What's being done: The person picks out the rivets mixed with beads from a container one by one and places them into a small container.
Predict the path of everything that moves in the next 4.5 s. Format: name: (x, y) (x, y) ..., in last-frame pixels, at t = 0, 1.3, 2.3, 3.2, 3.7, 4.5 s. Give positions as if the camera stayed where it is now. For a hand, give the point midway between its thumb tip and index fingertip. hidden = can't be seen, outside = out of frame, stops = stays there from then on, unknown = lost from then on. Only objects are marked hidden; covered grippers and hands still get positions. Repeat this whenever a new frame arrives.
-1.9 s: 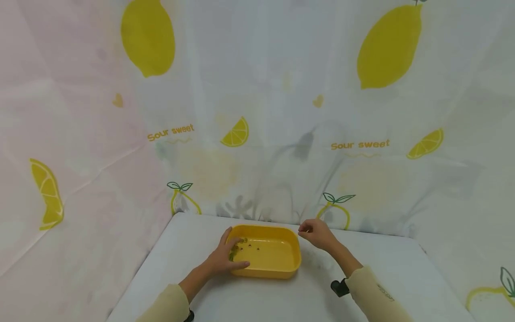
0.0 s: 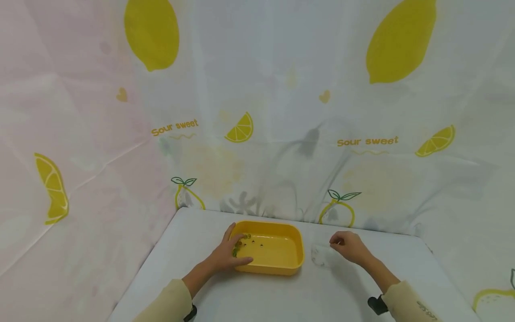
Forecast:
small metal rivet: (330, 246) (323, 246) (326, 250) (320, 250) (319, 243) hidden
left hand: (244, 249) (244, 249) (244, 248) (244, 248) (244, 246) (247, 238)
right hand: (328, 246) (319, 247) (324, 249) (318, 249) (318, 244) (346, 230)

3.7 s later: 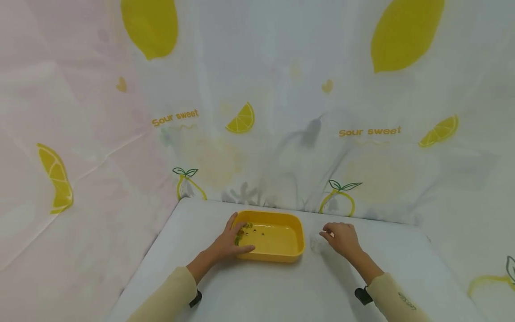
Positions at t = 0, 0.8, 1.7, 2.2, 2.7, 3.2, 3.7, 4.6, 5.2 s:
right hand: (318, 234) (346, 220) (295, 217) (270, 223) (260, 227) (255, 229) (254, 231) (255, 238) (256, 239)

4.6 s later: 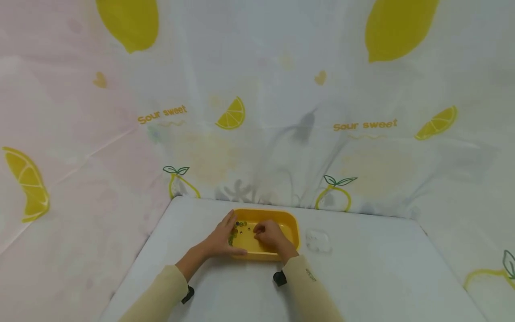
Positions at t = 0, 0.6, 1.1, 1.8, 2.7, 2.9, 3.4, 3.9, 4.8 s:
small metal rivet: (255, 235) (255, 234) (255, 235) (255, 232) (317, 218) (324, 224) (325, 228) (313, 233) (313, 233)
right hand: (249, 237) (250, 237) (250, 238) (251, 233) (312, 219) (319, 224) (321, 227) (333, 210) (313, 214)

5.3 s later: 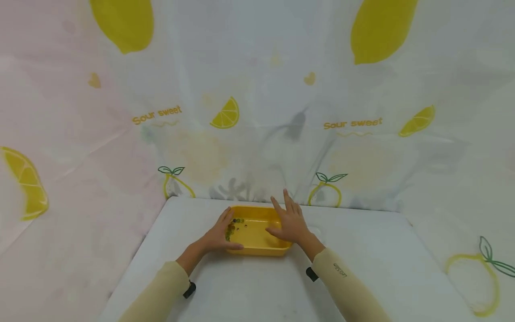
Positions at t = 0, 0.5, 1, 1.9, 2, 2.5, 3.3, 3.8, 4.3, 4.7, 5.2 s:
small metal rivet: (245, 225) (245, 225) (244, 229) (244, 230) (244, 231) (245, 230) (244, 232) (267, 215) (305, 212) (316, 220) (312, 224)
right hand: (265, 215) (245, 224) (238, 229) (240, 234) (240, 234) (241, 234) (241, 234) (263, 217) (301, 213) (312, 221) (309, 225)

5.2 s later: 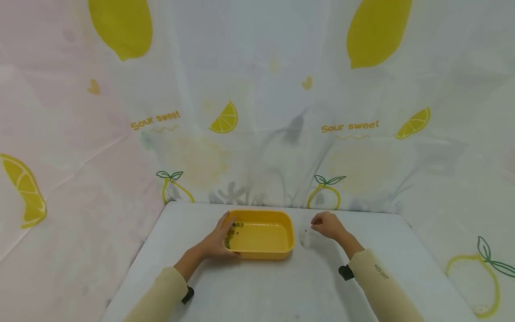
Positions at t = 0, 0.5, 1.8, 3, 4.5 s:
right hand: (308, 228) (306, 228) (326, 212) (265, 208) (237, 231)

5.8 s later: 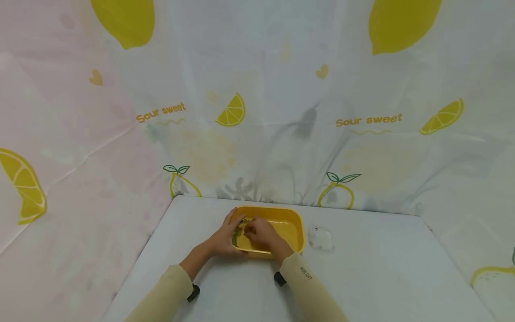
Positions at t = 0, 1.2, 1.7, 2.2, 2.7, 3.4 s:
small metal rivet: (245, 233) (247, 235) (256, 226) (298, 216) (323, 230) (322, 234)
right hand: (240, 235) (241, 237) (252, 229) (294, 218) (319, 230) (317, 235)

